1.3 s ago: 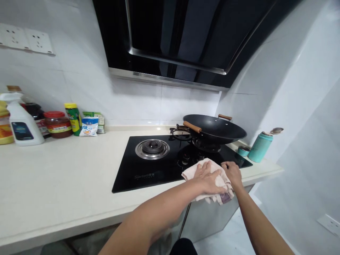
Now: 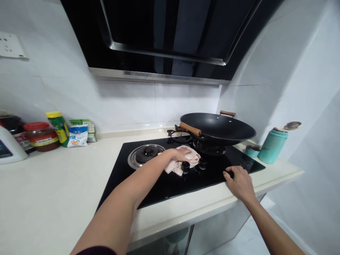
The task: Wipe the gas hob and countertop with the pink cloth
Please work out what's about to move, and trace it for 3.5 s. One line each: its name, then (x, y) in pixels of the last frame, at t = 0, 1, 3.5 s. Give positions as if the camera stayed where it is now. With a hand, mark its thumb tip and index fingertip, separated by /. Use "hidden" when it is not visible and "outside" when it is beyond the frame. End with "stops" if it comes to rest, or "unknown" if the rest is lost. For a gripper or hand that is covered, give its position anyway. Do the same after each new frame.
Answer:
pink cloth: (183, 159) hidden (107, 224)
right hand: (226, 171)/(227, 170) (226, 173)/(227, 171) (111, 219)/(123, 196)

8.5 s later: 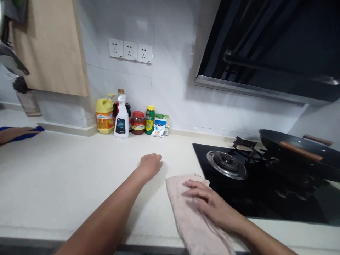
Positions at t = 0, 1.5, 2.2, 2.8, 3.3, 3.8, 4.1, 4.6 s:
pink cloth: (194, 214) (112, 178) (205, 232) (193, 234) (86, 229) (112, 228) (180, 233) (269, 244)
left hand: (159, 161)/(159, 163) (115, 168)/(115, 161) (230, 241)/(210, 201) outside/(201, 229) (76, 240)/(91, 202) (106, 243)/(109, 214) (171, 251)/(176, 222) (268, 247)/(266, 230)
right hand: (192, 203)/(184, 197) (235, 208)/(225, 196) (266, 209)/(259, 197) (266, 209)/(260, 198) (267, 210)/(261, 199) (267, 209)/(262, 198) (267, 209)/(261, 198) (285, 209)/(271, 199)

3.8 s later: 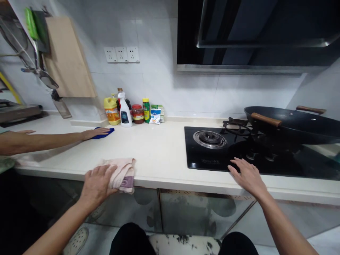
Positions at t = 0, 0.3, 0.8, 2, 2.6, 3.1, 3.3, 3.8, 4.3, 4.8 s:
pink cloth: (118, 176) (160, 180) (220, 185) (171, 177) (250, 185) (308, 194) (314, 199) (234, 158) (228, 159) (194, 149)
left hand: (115, 182)/(115, 168) (154, 189)/(157, 173) (219, 186)/(221, 177) (164, 157)/(162, 155) (169, 161)/(165, 159) (168, 161)/(165, 158) (168, 161)/(166, 158) stops
right hand: (230, 167)/(231, 162) (230, 167)/(231, 161) (237, 163)/(233, 160) (166, 193)/(164, 173) (249, 193)/(248, 180) (319, 198)/(304, 182) (314, 192)/(302, 180) (241, 149)/(238, 139) (220, 155)/(222, 150) (186, 148)/(187, 141)

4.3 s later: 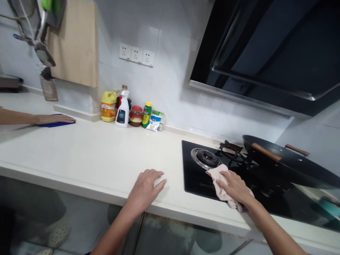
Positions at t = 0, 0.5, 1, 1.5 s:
pink cloth: (226, 186) (191, 168) (191, 179) (191, 205)
right hand: (218, 180)/(220, 174) (184, 165)/(185, 158) (183, 179)/(182, 169) (199, 210)/(191, 196)

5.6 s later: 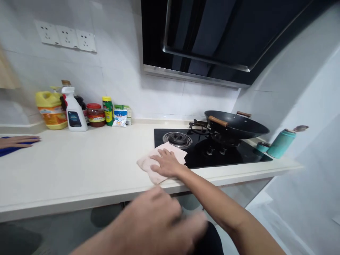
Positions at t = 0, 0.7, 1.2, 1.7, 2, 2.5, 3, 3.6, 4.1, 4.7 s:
pink cloth: (161, 162) (192, 156) (197, 149) (197, 144) (197, 143) (187, 136) (178, 130) (165, 130) (157, 141) (158, 149)
right hand: (152, 166)/(152, 156) (179, 151)/(180, 153) (188, 145)/(187, 140) (192, 139)/(191, 138) (192, 139)/(191, 138) unknown

